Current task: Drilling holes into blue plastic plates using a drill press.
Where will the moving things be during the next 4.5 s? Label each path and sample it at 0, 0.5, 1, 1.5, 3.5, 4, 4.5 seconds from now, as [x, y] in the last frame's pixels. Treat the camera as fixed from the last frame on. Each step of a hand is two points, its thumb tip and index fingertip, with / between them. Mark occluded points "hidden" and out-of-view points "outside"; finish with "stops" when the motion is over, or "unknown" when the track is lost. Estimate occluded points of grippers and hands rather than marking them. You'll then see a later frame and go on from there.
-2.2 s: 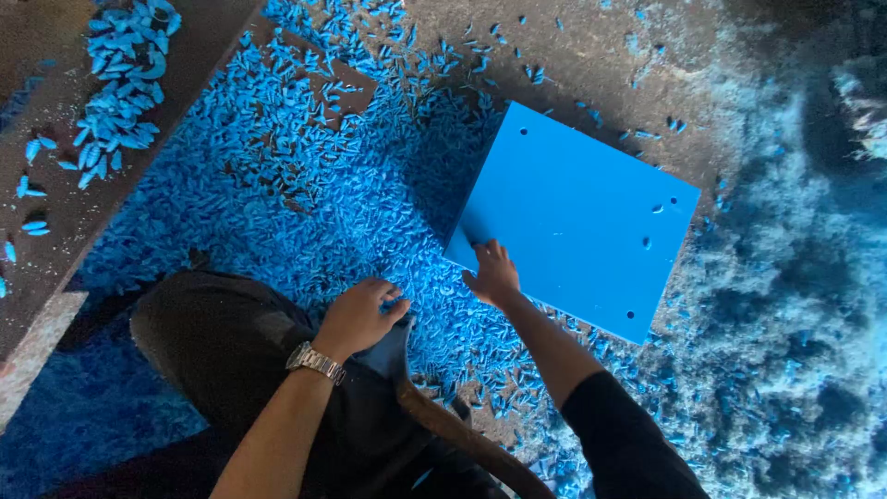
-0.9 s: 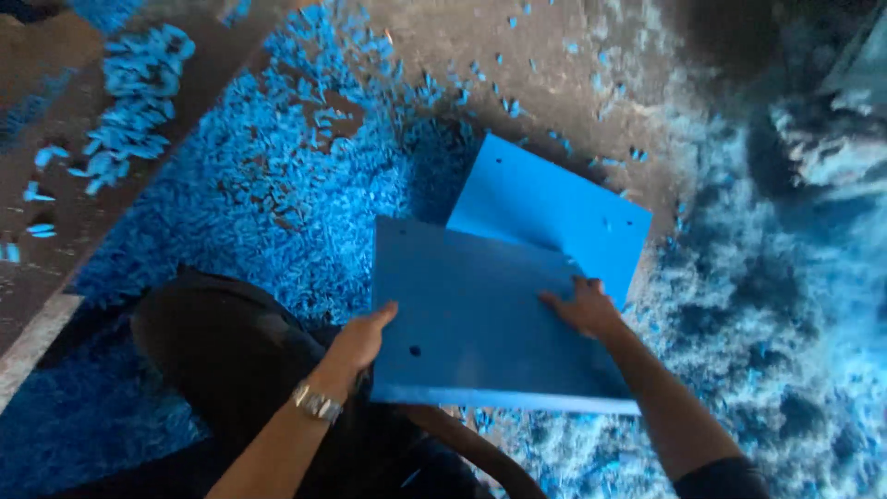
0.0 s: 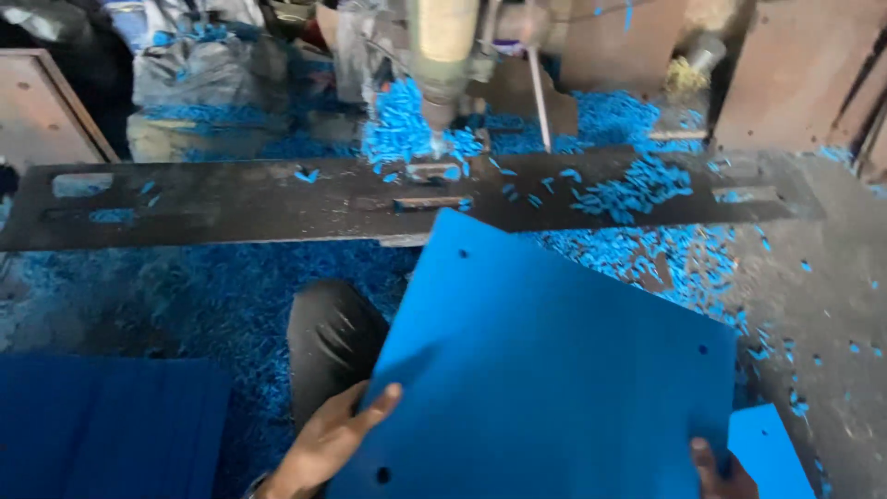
blue plastic plate with corner holes: [541, 395] [404, 401] [412, 399] [407, 400] hidden [368, 394] [375, 370]
left hand: [389, 396]/[402, 376] [241, 453]/[239, 471] [252, 438]/[250, 456] [247, 451]/[245, 460] unknown
right hand: [699, 450]/[712, 431] [543, 414]/[570, 399] [417, 310]/[423, 265] [580, 228]/[607, 218] [531, 389]/[541, 335] [551, 476]/[574, 432] [564, 461]/[557, 417]

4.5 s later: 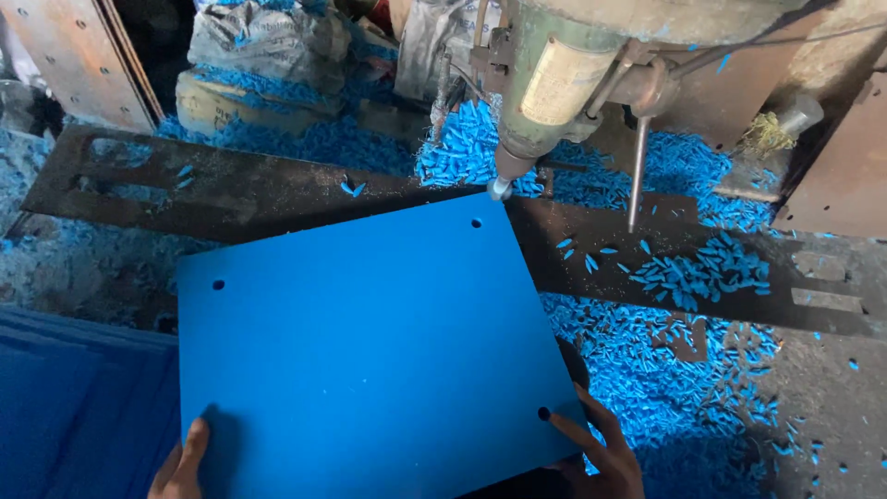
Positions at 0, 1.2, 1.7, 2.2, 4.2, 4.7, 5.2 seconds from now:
blue plastic plate with corner holes: [371, 358] [398, 341] stops
left hand: [202, 458]/[209, 425] [494, 239]/[452, 178] [499, 237]/[444, 183] [498, 237]/[446, 180] stops
right hand: [554, 470]/[551, 425] [573, 435]/[567, 388] [804, 140]/[832, 128] [838, 107]/[843, 106] unknown

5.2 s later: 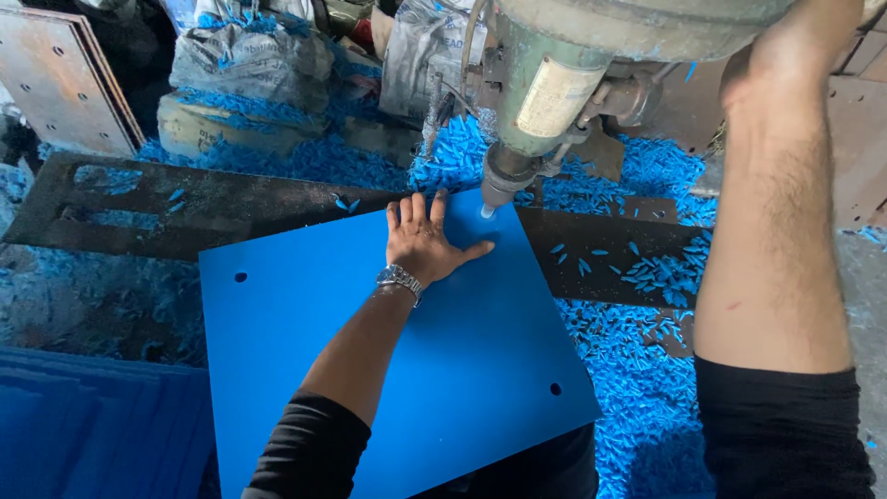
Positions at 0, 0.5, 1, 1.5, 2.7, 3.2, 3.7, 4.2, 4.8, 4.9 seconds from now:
right hand: outside [848, 148]/[810, 124] outside/[852, 68] outside outside outside/[794, 8] outside/[792, 3] outside/[794, 13] outside/[791, 20] outside/[798, 2]

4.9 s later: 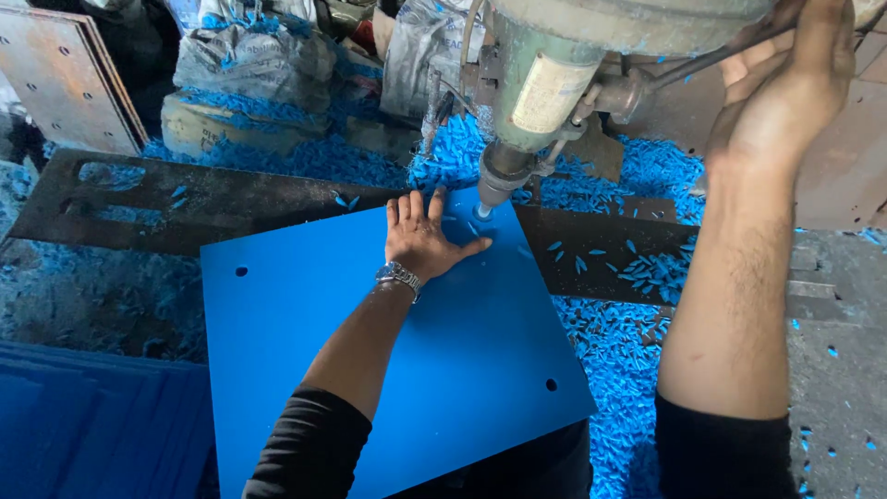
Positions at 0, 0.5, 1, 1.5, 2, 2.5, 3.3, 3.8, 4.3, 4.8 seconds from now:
right hand: outside/[795, 4] outside/[789, 7] [835, 15]/[785, 37] [832, 31]/[772, 55] [830, 38]/[775, 63] [826, 43]/[776, 75] [810, 58]/[777, 68] [810, 77]/[794, 31] [807, 86]/[768, 89] [806, 89]/[763, 112]

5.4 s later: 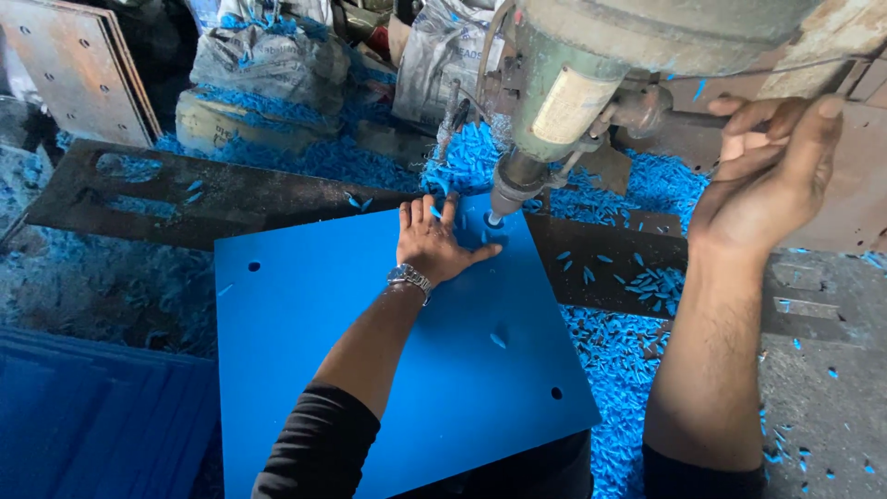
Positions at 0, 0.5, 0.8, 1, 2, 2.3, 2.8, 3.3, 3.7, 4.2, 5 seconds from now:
right hand: [835, 117]/[786, 136] [830, 121]/[779, 150] [834, 127]/[780, 149] [831, 137]/[780, 156] [827, 133]/[774, 143] [825, 143]/[775, 167] [824, 139]/[770, 147] [804, 158]/[759, 189] [813, 154]/[770, 186] [810, 159]/[764, 184] [799, 162]/[757, 162]

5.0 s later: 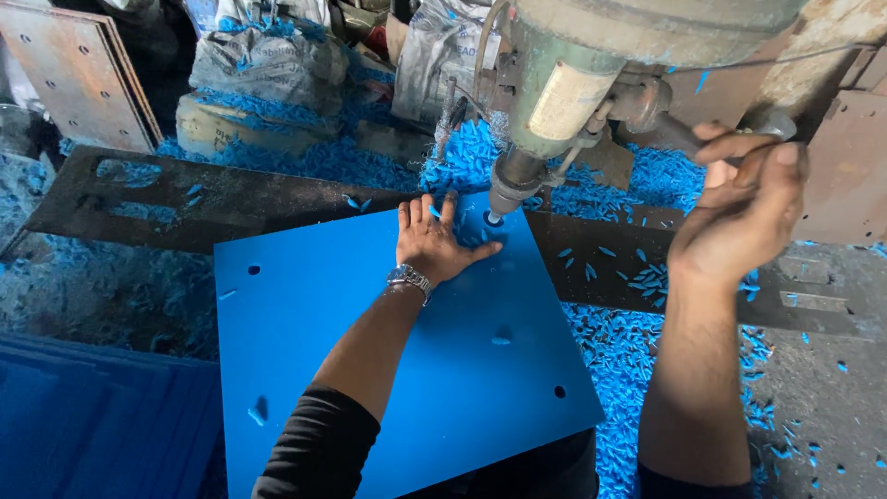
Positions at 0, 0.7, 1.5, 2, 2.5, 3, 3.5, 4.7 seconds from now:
blue plastic plate with corner holes: [402, 351] [402, 349] [402, 348] [404, 351] [402, 351] [402, 362] [396, 361] [341, 338]
left hand: [498, 248]/[446, 192] [497, 247]/[447, 190] [498, 247]/[448, 192] [499, 248]/[448, 192] [499, 246]/[447, 190] [502, 262]/[457, 203] [630, 464]/[632, 421] [216, 386]/[167, 380]
right hand: [792, 155]/[750, 156] [767, 178]/[735, 180] [756, 184]/[735, 195] [765, 182]/[729, 189] [698, 67]/[664, 64] [644, 363]/[615, 391] [662, 397]/[641, 402] [504, 375]/[509, 307]

